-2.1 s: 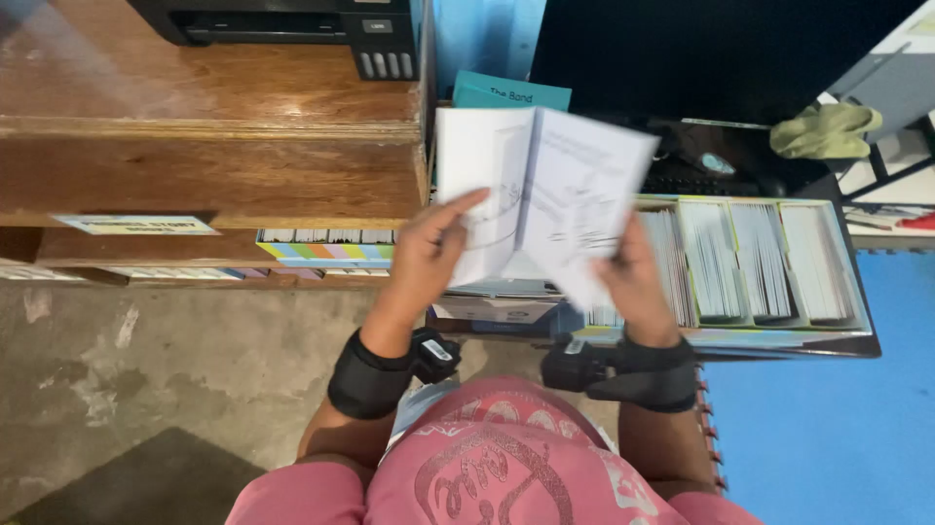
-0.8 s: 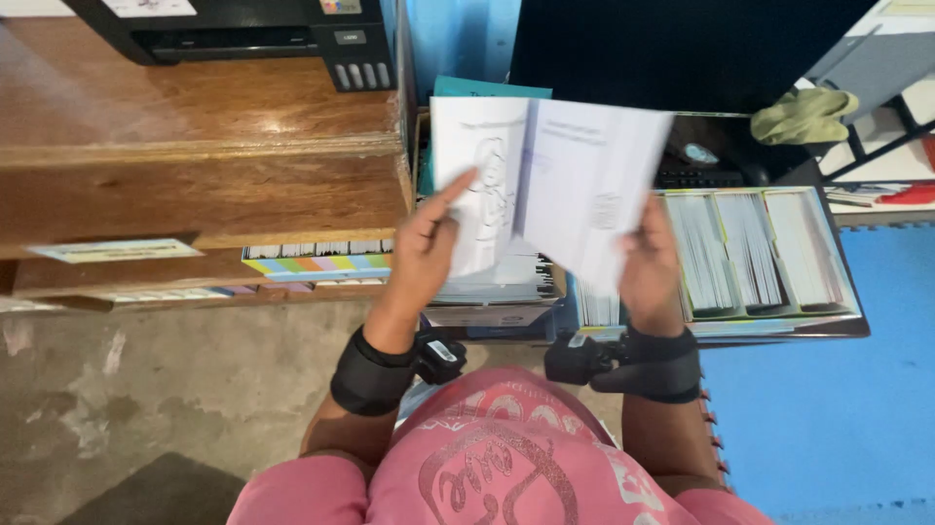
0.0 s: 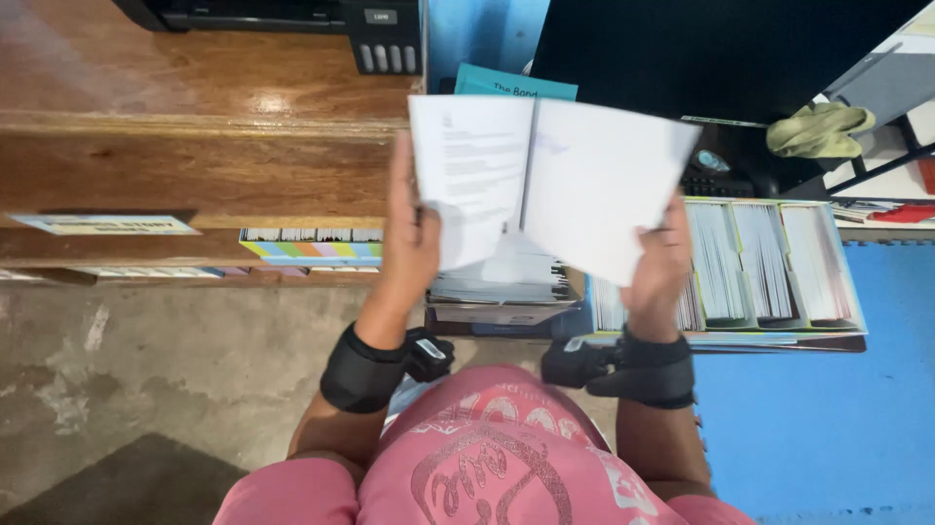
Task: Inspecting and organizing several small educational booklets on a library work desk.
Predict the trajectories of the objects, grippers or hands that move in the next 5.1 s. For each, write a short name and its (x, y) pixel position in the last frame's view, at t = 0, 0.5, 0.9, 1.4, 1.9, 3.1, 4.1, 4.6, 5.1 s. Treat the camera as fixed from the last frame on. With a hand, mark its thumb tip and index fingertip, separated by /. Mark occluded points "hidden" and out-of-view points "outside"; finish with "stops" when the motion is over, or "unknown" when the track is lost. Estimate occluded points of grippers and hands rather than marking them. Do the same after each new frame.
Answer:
teal booklet titled The Band: (533, 182) (592, 186) (673, 211) (633, 242) (586, 242) (569, 246) hidden hidden hidden
teal booklet titled The Band: (476, 150) (476, 150) (476, 150) (476, 150) (476, 150) (476, 150) (471, 145) (513, 145) (582, 102)
left hand: (425, 210)/(401, 134) (482, 257)/(528, 215) (554, 296)/(595, 271) (541, 312)/(567, 297) (541, 313)/(544, 312) (543, 316)/(546, 315) (466, 258)/(490, 237) (419, 272)/(437, 247) (477, 229)/(497, 179)
right hand: (630, 232)/(651, 176) (662, 246)/(644, 208) (677, 272)/(707, 229) (647, 292)/(674, 244) (601, 278)/(615, 217) (568, 269)/(579, 228) (519, 117)/(522, 75) (557, 136)/(567, 119) (575, 103)/(590, 83)

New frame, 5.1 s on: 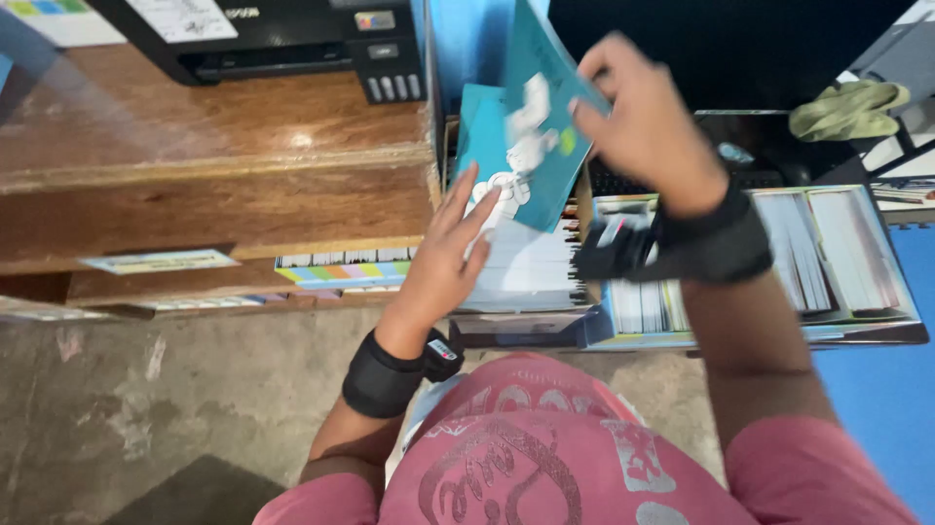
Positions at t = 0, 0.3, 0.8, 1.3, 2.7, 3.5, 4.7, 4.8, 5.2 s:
teal booklet titled The Band: (544, 117) (516, 146) (561, 195) (553, 181) (553, 180) (548, 196) (544, 199) (545, 204) (543, 183)
left hand: (485, 240)/(499, 189) (541, 252)/(525, 180) (555, 270)/(554, 201) (431, 219)/(421, 156) (410, 235)/(432, 182) (544, 257)/(543, 199) (548, 253)/(543, 195) (521, 240)/(528, 196) (411, 217)/(426, 171)
right hand: (573, 106)/(586, 84) (537, 255)/(539, 157) (547, 287)/(570, 183) (699, 215)/(659, 184) (712, 231)/(688, 181) (532, 290)/(569, 180) (536, 284)/(569, 187) (555, 266)/(580, 191) (686, 222)/(693, 170)

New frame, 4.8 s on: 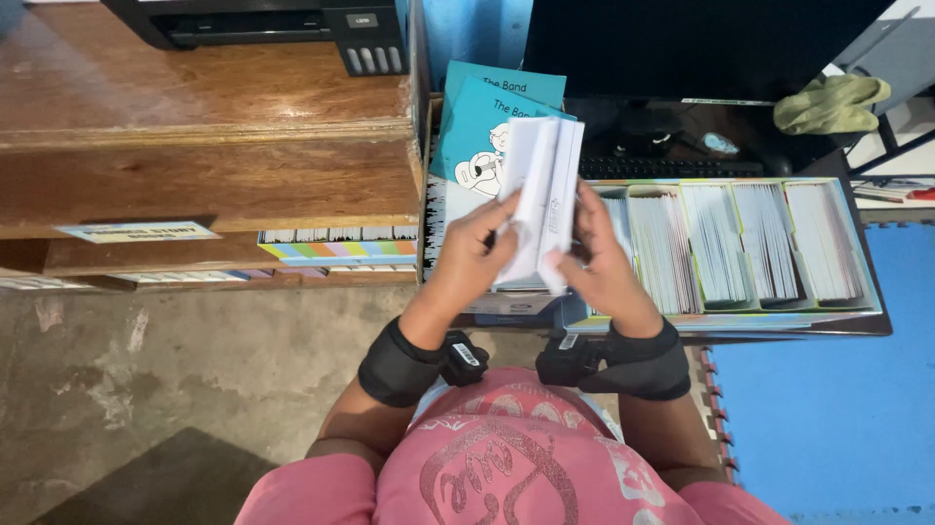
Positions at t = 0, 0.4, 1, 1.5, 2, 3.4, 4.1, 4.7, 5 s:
teal booklet titled The Band: (541, 197) (539, 175) (535, 178) (536, 176) (639, 204) (668, 230) (605, 244) (603, 243) (615, 247)
left hand: (515, 232)/(524, 187) (403, 205)/(420, 158) (542, 248)/(536, 185) (424, 211)/(426, 166) (575, 297)/(624, 267) (586, 306)/(585, 302) (584, 317)/(586, 315) (584, 316)/(591, 309) (595, 317)/(607, 302)
right hand: (548, 260)/(576, 184) (681, 219)/(689, 167) (519, 271)/(552, 183) (648, 234)/(655, 178) (727, 230)/(691, 181) (680, 285)/(707, 240) (607, 267)/(621, 229) (614, 269)/(600, 248) (618, 240)/(619, 209)

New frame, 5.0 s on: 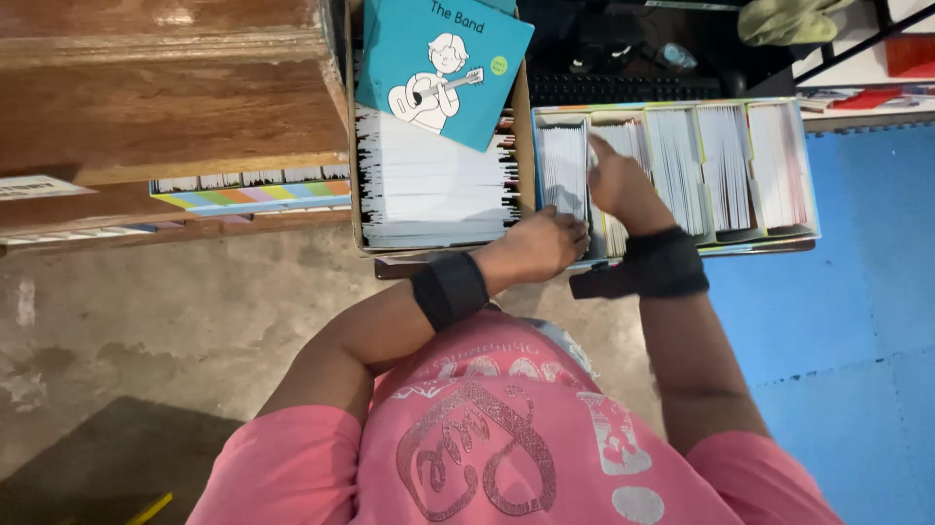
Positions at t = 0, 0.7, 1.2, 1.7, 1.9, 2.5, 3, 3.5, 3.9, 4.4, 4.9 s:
teal booklet titled The Band: (441, 76) (441, 76) (441, 76) (441, 76) (441, 76) (478, 88) (644, 63) (649, 171) (623, 189) (643, 177) (675, 184)
left hand: (569, 256)/(581, 240) (572, 252)/(572, 242) (567, 252)/(564, 248) (572, 253)/(573, 246) (568, 252)/(575, 239) (512, 245)/(546, 228) (452, 224)/(472, 177) (534, 239)/(531, 150) (488, 209)/(506, 167) (442, 193)/(481, 144) (566, 223)/(572, 152)
right hand: (591, 170)/(592, 134) (585, 143)/(585, 107) (570, 145)/(575, 120) (572, 143)/(571, 127) (578, 142)/(577, 134) (523, 70)/(531, 26) (572, 20)/(583, 4) (539, 254)/(540, 152) (571, 217)/(562, 163) (643, 192)/(621, 161) (557, 243)/(608, 141)

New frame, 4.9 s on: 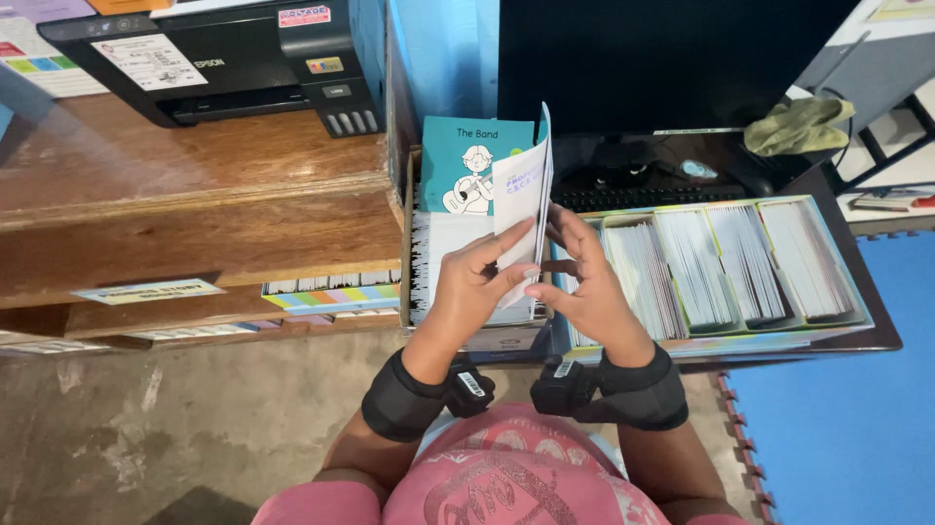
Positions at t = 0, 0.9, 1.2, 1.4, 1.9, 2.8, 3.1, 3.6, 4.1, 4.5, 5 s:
teal booklet titled The Band: (526, 211) (516, 224) (515, 229) (508, 217) (512, 232) (645, 221) (648, 245) (594, 258) (577, 254) (558, 251) (582, 257)
left hand: (532, 273)/(528, 219) (524, 278)/(491, 252) (491, 268)/(473, 251) (440, 261)/(429, 215) (510, 289)/(498, 236) (565, 302)/(594, 267) (568, 330)/(585, 310) (561, 328)/(566, 316) (562, 331)/(573, 324) stops
right hand: (530, 291)/(559, 209) (528, 299)/(549, 226) (544, 271)/(551, 221) (582, 248)/(578, 216) (510, 311)/(530, 252) (671, 276)/(694, 212) (668, 301)/(692, 243) (621, 307)/(642, 241) (594, 297)/(605, 226) (579, 309)/(576, 237) (610, 305)/(625, 234)

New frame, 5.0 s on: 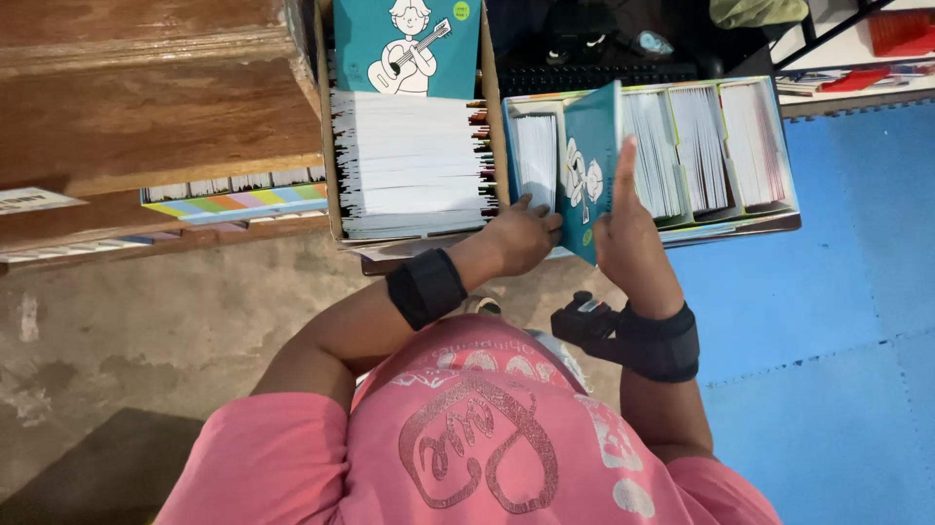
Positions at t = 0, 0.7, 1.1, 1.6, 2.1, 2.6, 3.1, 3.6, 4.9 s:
teal booklet titled The Band: (590, 168) (583, 172) (558, 169) hidden hidden hidden hidden hidden hidden
teal booklet titled The Band: (408, 41) (408, 41) (408, 41) (408, 41) (436, 20) (453, 18) (455, 43) (536, 121) (513, 114)
left hand: (541, 249)/(549, 241) (543, 250)/(551, 242) (540, 252)/(542, 249) (534, 272)/(550, 247) (441, 227)/(447, 194) (455, 215)/(453, 179) (481, 161)/(466, 86) (547, 199)/(556, 103) (405, 167)/(416, 92)
right hand: (609, 222)/(643, 141) (599, 223)/(629, 144) (563, 205)/(567, 165) (565, 179)/(561, 129) (485, 10)/outside (498, 5)/outside (494, 186)/(486, 52) (526, 220)/(558, 91) (616, 156)/(591, 105)

